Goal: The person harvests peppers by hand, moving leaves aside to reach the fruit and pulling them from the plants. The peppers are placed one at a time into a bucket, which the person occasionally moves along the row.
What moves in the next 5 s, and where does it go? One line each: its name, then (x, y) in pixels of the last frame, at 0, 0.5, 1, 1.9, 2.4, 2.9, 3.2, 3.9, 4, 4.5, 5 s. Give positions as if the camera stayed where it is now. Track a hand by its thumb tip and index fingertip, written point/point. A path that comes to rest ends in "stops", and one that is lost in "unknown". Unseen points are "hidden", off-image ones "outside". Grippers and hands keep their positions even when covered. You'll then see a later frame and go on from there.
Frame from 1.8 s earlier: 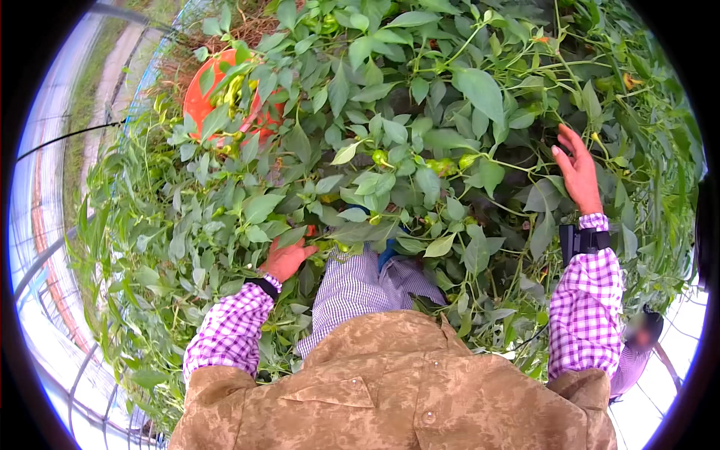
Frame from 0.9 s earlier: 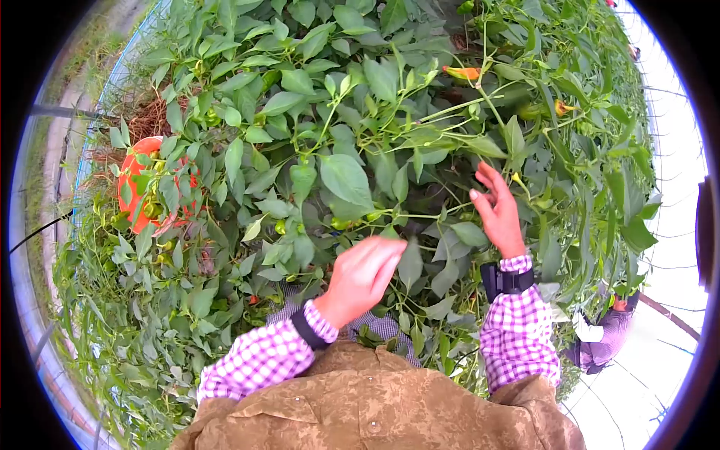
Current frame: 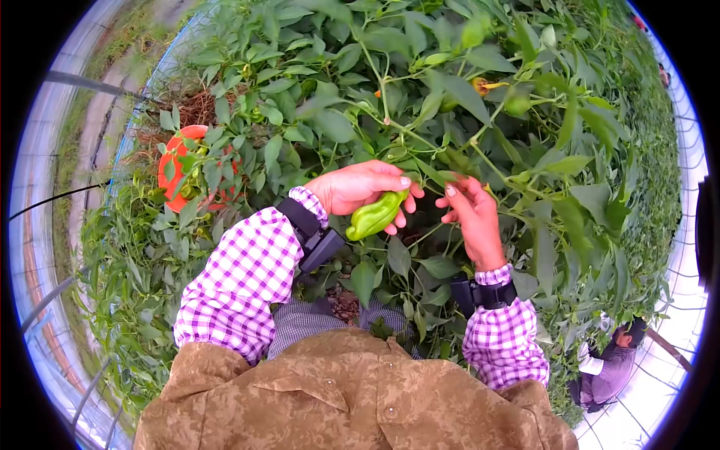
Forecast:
long light-green pepper: (376, 215) (481, 158) (466, 166) hidden hidden hidden hidden hidden hidden hidden hidden
left hand: (408, 176)/(420, 193) (351, 257)/(359, 249) (338, 258)/(347, 246) (222, 258)/(233, 253) (227, 258)/(237, 254) (229, 269)/(236, 266) (231, 298)/(234, 293) (224, 321)/(227, 317) (224, 323)/(225, 318) (226, 331)/(229, 329) (296, 304)/(310, 312)
right hand: (448, 186)/(446, 175) (501, 185)/(505, 173) (504, 192)/(505, 176) (421, 318)/(417, 312) (466, 305)/(465, 293) (409, 209)/(402, 202) (459, 192)/(460, 186) (458, 165)/(452, 158) (457, 151)/(455, 151) (464, 144)/(461, 152) (450, 129)/(446, 134)

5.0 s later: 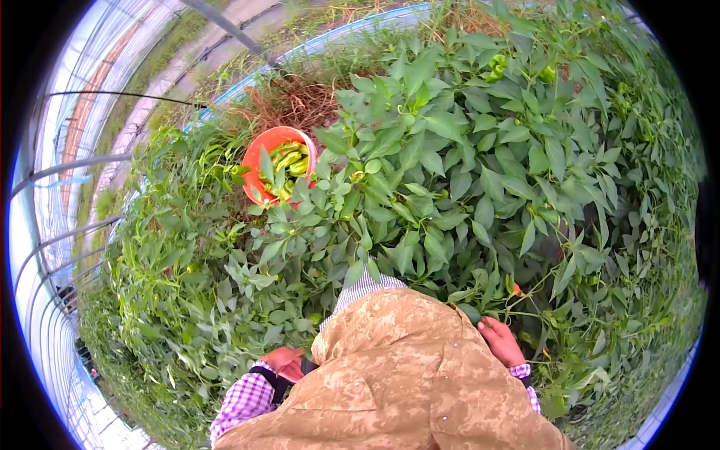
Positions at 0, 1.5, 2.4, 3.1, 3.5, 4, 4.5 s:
left hand: (295, 348)/(301, 358) (371, 226)/(375, 225) (359, 238)/(364, 218) (283, 170)/(283, 165) (383, 225)/(380, 213) (388, 268)/(390, 256) (358, 180)/(360, 172)
right hand: (479, 324)/(476, 319) (384, 234)/(387, 220) (371, 204)/(369, 207) (391, 209)/(388, 212) (334, 236)/(327, 223) (378, 228)/(372, 208) (390, 254)/(390, 245)

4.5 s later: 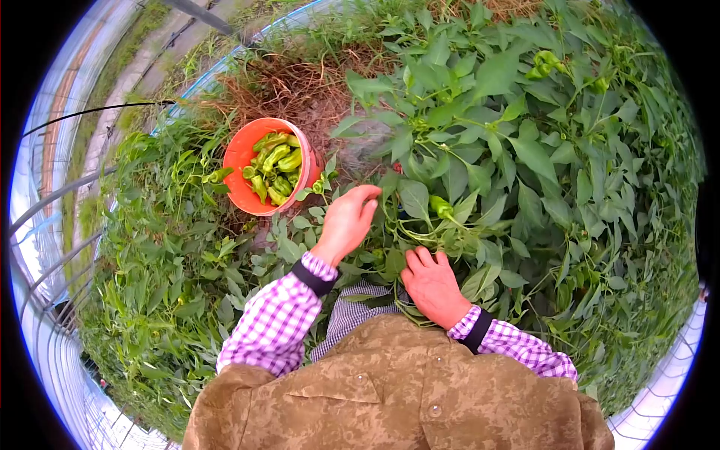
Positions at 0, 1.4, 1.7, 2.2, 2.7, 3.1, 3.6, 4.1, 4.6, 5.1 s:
left hand: (373, 199)/(372, 186) (350, 245)/(343, 229) (328, 289)/(318, 259) (318, 304)/(322, 282) (329, 198)/(335, 188) (377, 188)/(373, 187) (363, 182)/(360, 179) (370, 216)/(369, 210) (372, 201)/(373, 196) (371, 188)/(371, 169)
right hand: (414, 283)/(413, 272) (437, 304)/(423, 284) (430, 307)/(419, 286) (427, 308)/(416, 287) (427, 304)/(421, 286) (431, 309)/(424, 292) (436, 309)/(426, 294) (422, 291)/(419, 280) (382, 195)/(379, 180) (381, 196)/(382, 186)

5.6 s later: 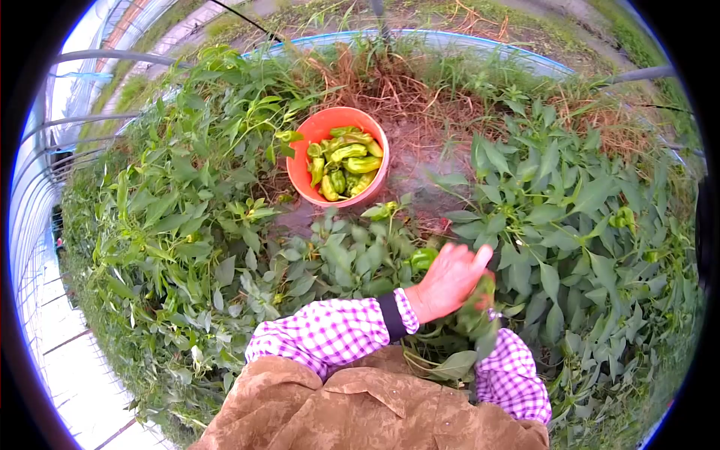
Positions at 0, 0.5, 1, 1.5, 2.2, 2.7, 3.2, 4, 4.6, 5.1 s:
orange plastic bucket: (338, 156) (338, 156) (350, 141) (443, 121) (466, 159) (517, 184) stops
left hand: (472, 271)/(481, 253) (302, 179)/(290, 181) (338, 175)/(334, 173) (406, 154)/(402, 144) (434, 180)/(434, 174) (490, 212)/(487, 208) (446, 133)/(446, 124) (459, 401)/(469, 397) (538, 326)/(538, 323) (536, 324)/(537, 321)
right hand: (456, 272)/(459, 271) (455, 299)/(456, 293) (458, 298)/(459, 286) (456, 301)/(456, 287) (451, 300)/(454, 292) (528, 324)/(540, 315) (500, 447)/outside outside outside (426, 404)/(432, 401)

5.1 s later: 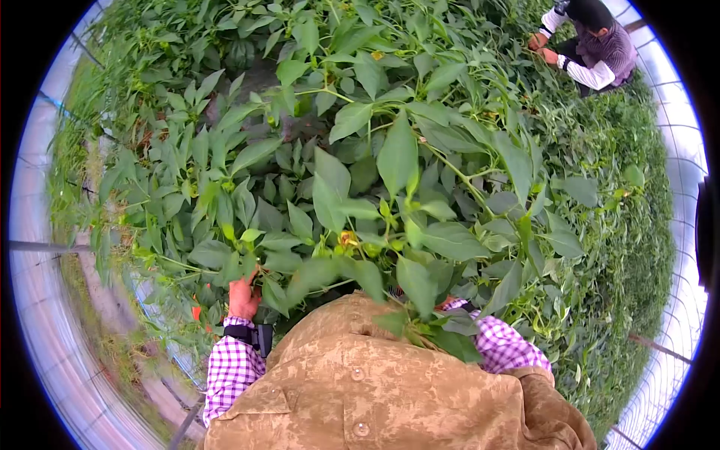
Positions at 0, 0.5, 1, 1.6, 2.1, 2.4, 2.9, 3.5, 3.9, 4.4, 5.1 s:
left hand: (253, 262)/(253, 257) (247, 276)/(248, 273) (246, 283)/(249, 281) (246, 282)/(247, 279) (246, 281)/(250, 278) (248, 281)/(245, 280) (266, 278)/(259, 279) (324, 344)/(326, 350) (338, 352)/(343, 350) (302, 330)/(337, 313) (329, 183)/(311, 161)
right hand: (406, 285)/(407, 268) (463, 201)/(472, 183) (484, 193)/(486, 182) (458, 152)/(471, 150) (457, 167)/(463, 163) (389, 200)/(392, 166) (395, 104)/(387, 96) (361, 79)/(364, 82) (329, 142)/(318, 143) (367, 86)/(363, 87) (361, 73)/(360, 73)

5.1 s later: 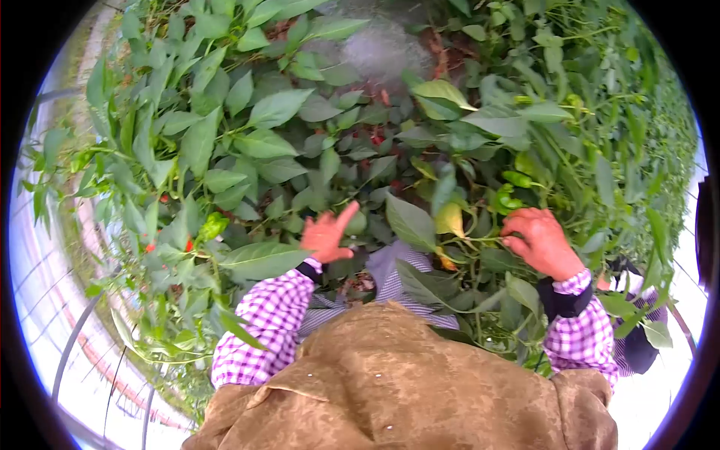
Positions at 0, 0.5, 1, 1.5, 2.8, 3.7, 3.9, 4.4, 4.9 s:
left hand: (349, 254)/(353, 202) (320, 249)/(330, 228) (165, 213)/(165, 181) (163, 212)/(165, 177) (254, 267)/(233, 233) (186, 175)/(170, 159) (219, 184)/(183, 151) (254, 184)/(227, 156) (204, 212)/(190, 204)
right hand: (510, 239)/(511, 232) (496, 234)/(490, 214) (402, 199)/(386, 174) (258, 136)/(258, 126) (191, 200)/(171, 176) (324, 170)/(297, 152) (241, 247)/(221, 233) (213, 161)/(198, 144) (209, 154)/(211, 126)

